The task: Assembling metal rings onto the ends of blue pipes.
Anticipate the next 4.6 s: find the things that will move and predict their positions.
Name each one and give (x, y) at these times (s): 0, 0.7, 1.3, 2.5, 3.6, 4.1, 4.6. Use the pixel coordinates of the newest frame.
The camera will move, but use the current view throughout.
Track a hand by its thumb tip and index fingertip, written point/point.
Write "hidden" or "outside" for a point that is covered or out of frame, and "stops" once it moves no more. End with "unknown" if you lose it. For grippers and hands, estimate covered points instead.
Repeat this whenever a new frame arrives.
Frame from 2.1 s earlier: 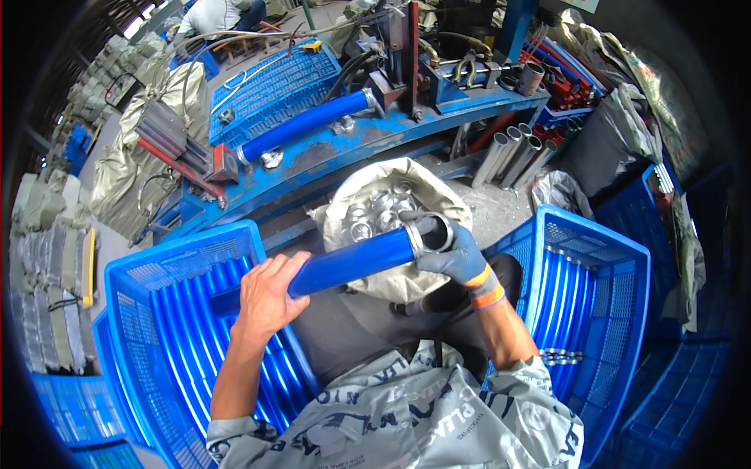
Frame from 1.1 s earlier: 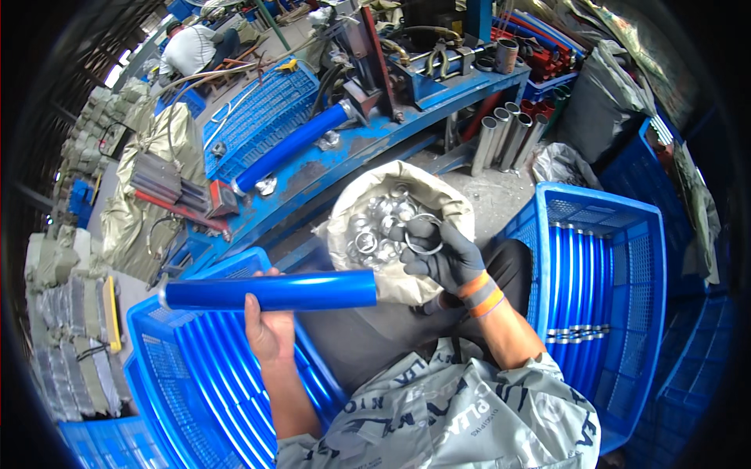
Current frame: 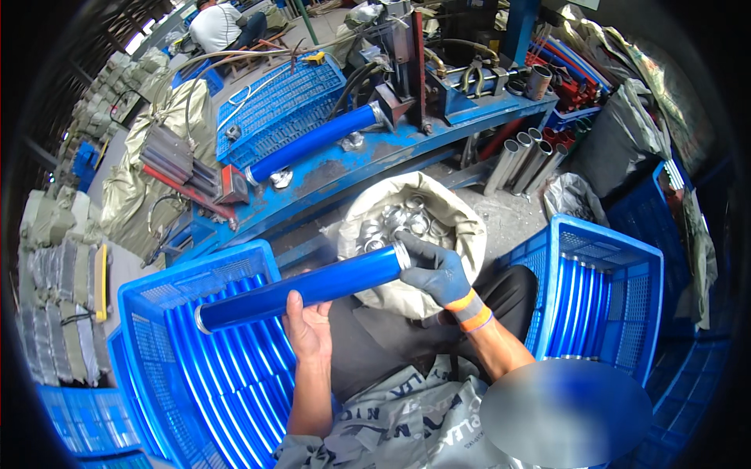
blue pipe: (303, 290) (250, 264) (278, 243) (313, 152) (308, 143) stops
blue pipe: (313, 141) (313, 141) (347, 98) (633, 287) (514, 408) (519, 402) hidden
metal ring: (202, 319) (188, 314) (198, 272) hidden hidden hidden hidden
metal ring: (401, 256) (298, 210) (354, 209) hidden hidden hidden (370, 117)
left hand: (290, 295)/(298, 276) (227, 281)/(246, 263) (272, 245)/(279, 240) (313, 145)/(324, 154) (321, 246)/(314, 239) (344, 260)/(339, 254) (381, 254)/(424, 252)
right hand: (400, 280)/(398, 238) (318, 153)/(320, 131) (389, 142)/(393, 104) (607, 316)/(625, 305) (538, 359)/(524, 365) (538, 361)/(539, 361) (445, 287)/(444, 260)

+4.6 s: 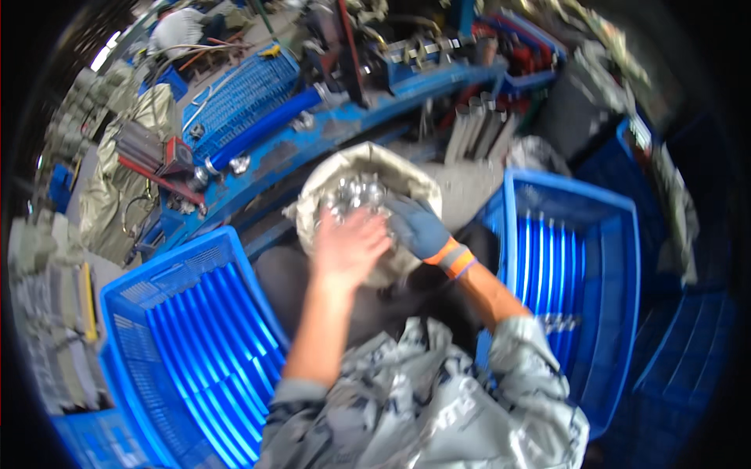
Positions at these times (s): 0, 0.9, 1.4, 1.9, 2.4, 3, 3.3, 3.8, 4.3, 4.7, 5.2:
blue pipe: hidden hidden hidden hidden hidden hidden hidden (264, 396) (244, 299) (281, 277) (284, 283)
left hand: (334, 202)/(376, 197) (420, 304)/(412, 295) (402, 306)/(394, 302) (405, 327)/(398, 325) (404, 281)/(398, 278) (421, 311)/(419, 310) (406, 303)/(402, 298) (281, 392)/(262, 395) (253, 330)/(232, 308) (278, 299)/(275, 259) (286, 300)/(282, 261)
right hand: (408, 238)/(404, 211) (438, 182)/(378, 166) (393, 173)/(357, 170) (339, 219)/(328, 198) (353, 248)/(355, 216) (339, 289)/(341, 246) (349, 258)/(352, 233) (389, 231)/(394, 228) (375, 208)/(366, 200) (366, 244)/(360, 197) (365, 249)/(358, 205)

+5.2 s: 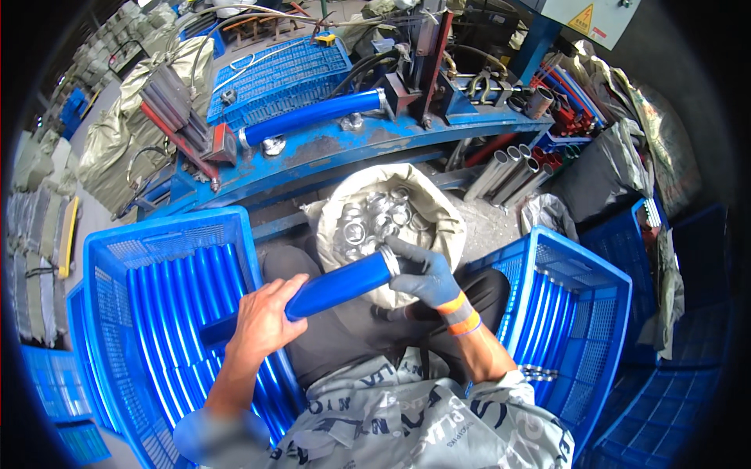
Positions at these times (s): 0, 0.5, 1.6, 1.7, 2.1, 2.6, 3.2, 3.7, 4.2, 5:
blue pipe: (312, 114) (312, 114) (312, 114) (312, 114) (312, 114) (310, 110) (549, 119) (540, 205) (589, 283) (548, 318)
blue pipe: (303, 301) (259, 306) (287, 275) (284, 275) (269, 262) (236, 250) (309, 140) (306, 113) stops
metal ring: (390, 261) (158, 270) (184, 311) (182, 312) (184, 298) (170, 301) (218, 163) (233, 142) hidden hidden
metal ring: hidden hidden (389, 240) (387, 239) (355, 228) (302, 198) (404, 121) (377, 94) hidden hidden
left hand: (302, 319)/(305, 278) (249, 306)/(247, 287) (250, 285)/(261, 267) (250, 285)/(260, 266) (234, 274)/(252, 257) (215, 270)/(228, 256) (299, 140)/(297, 143) (303, 104)/(304, 120) (262, 170)/(276, 162) (328, 263)/(323, 250)
right hand: (394, 283)/(392, 236) (367, 258)/(390, 223) (396, 256)/(393, 218) (394, 256)/(392, 219) (373, 233)/(369, 197) (334, 104)/(328, 86) (496, 169)/(517, 148) (507, 259)/(519, 239) (564, 308)/(582, 301) (542, 322)/(555, 315)

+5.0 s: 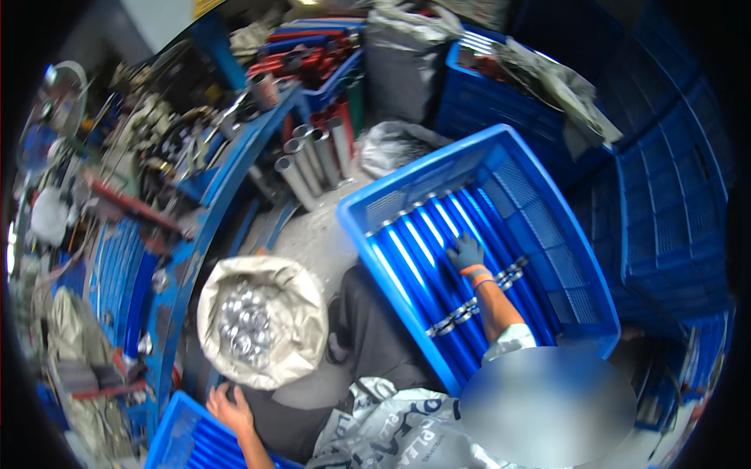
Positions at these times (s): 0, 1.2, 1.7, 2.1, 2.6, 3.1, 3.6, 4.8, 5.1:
blue pipe: hidden outside (232, 467) outside (179, 440) (185, 446) (194, 441) (184, 412) (169, 454)
metal ring: hidden hidden hidden (271, 335) (205, 360) (207, 375) (206, 373) (173, 360) (119, 449)
left hand: (238, 390)/(227, 386) outside (249, 465)/outside outside (195, 450)/(166, 437) (200, 456)/(170, 437) (210, 451)/(182, 429) (198, 428)/(175, 416) (180, 443)/(168, 437)
right hand: (451, 254)/(458, 235) (267, 334)/(258, 323) (280, 339)/(279, 327) (275, 344)/(267, 326) (217, 354)/(197, 339) (227, 396)/(193, 351) (217, 383)/(194, 358) (198, 305)/(197, 282) (260, 327)/(249, 315)

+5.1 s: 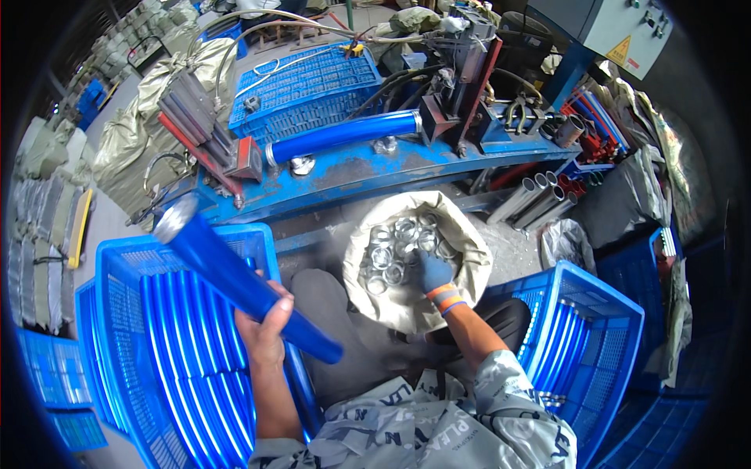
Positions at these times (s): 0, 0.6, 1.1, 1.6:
blue pipe: (249, 291) (323, 311) (331, 307) (296, 290)
metal ring: (176, 218) (218, 322) (216, 326) (189, 317)
metal ring: hidden (437, 276) (440, 288) (405, 260)
left hand: (290, 299)/(269, 275) (290, 315)/(304, 298) (305, 314)/(308, 295) (278, 295)/(280, 279)
right hand: (416, 268)/(418, 250) (451, 279)/(438, 276) (442, 309)/(442, 269) (409, 276)/(404, 242)

